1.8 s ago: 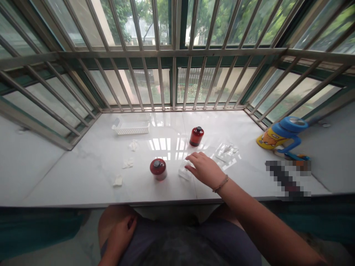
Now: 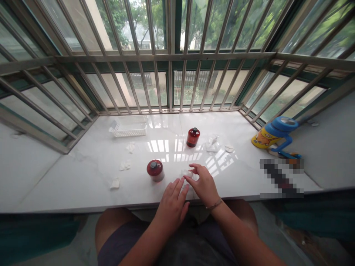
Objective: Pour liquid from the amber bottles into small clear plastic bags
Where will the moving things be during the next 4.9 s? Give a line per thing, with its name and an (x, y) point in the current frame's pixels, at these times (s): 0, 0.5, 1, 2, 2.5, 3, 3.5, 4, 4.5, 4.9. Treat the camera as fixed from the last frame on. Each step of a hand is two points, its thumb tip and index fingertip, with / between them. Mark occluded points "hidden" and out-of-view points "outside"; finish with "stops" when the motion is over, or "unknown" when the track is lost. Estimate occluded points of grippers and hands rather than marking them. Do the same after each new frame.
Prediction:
right hand: (187, 175)/(189, 166) (188, 174)/(190, 168) (187, 175)/(190, 168) (200, 178)/(203, 167) (196, 182)/(200, 167) (194, 183)/(201, 166) (194, 181)/(202, 165) (192, 182)/(199, 163) (191, 181)/(197, 163) (193, 176)/(199, 161)

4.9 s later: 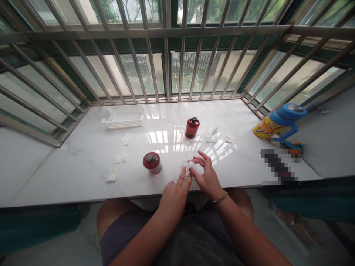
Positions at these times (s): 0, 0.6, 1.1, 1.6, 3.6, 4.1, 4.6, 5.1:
white pump top with tube: (192, 165) (197, 164) (201, 163) (198, 162) (238, 142) stops
left hand: (181, 188)/(190, 173) (181, 189)/(190, 174) (181, 189)/(191, 174) (180, 190)/(190, 174) (210, 235)/(198, 194) outside/(205, 252) (150, 170)/(147, 168) (160, 166)/(147, 154)
right hand: (191, 168)/(198, 153) (199, 168)/(206, 153) (206, 171)/(209, 160) (200, 164)/(202, 158) (200, 197)/(190, 184) (158, 246)/(156, 240) (174, 214)/(176, 224) (181, 212)/(169, 208)

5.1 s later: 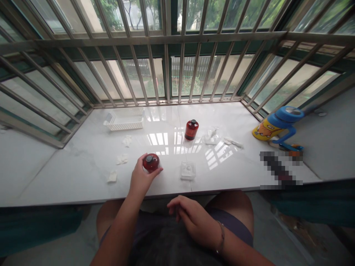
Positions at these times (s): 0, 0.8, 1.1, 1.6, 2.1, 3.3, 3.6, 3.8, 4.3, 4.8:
amber bottle with white label: (151, 163) (173, 207) (175, 210) (175, 209) (174, 209) (176, 208) (176, 209) (176, 209) (176, 208) (174, 206)
black bottle cap: (149, 159) (181, 201) (184, 204) (185, 203) hidden (184, 202) (185, 202) (185, 203) (184, 203) (208, 171)
left hand: (160, 167)/(147, 155) (175, 213)/(174, 191) (176, 217)/(180, 196) (178, 217)/(179, 195) (178, 216)/(178, 194) (179, 215)/(179, 194) (177, 216)/(179, 195) (177, 215)/(179, 194) (179, 215)/(178, 193) (178, 215)/(174, 191)
right hand: (180, 213)/(168, 208) (183, 204)/(181, 194) (176, 202)/(182, 205) (184, 211)/(183, 204) (183, 212)/(172, 203) (183, 211)/(180, 204) (182, 211)/(183, 204) (184, 212)/(178, 198) (188, 212)/(178, 204) (207, 175)/(207, 170)

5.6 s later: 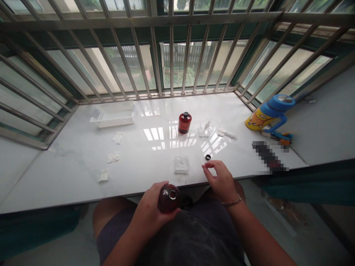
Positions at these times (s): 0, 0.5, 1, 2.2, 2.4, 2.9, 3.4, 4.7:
amber bottle with white label: (168, 199) (170, 210) (176, 212) (183, 208) (184, 203) (206, 187) (212, 175) (198, 179)
small clear square container: (181, 164) (181, 164) (181, 164) (181, 164) (181, 164) (181, 164) (181, 166) (166, 189)
left hand: (175, 208)/(169, 184) (182, 226)/(171, 188) (185, 237)/(176, 187) (197, 244)/(183, 186) (201, 231)/(180, 182) (187, 191)/(172, 159) (183, 174)/(176, 158) (172, 201)/(167, 172)
right hand: (205, 167)/(206, 167) (181, 187)/(177, 179) (190, 199)/(166, 198) (186, 185)/(172, 196) (198, 185)/(178, 185) (215, 173)/(200, 174) (223, 166)/(216, 166) (209, 168)/(204, 167)

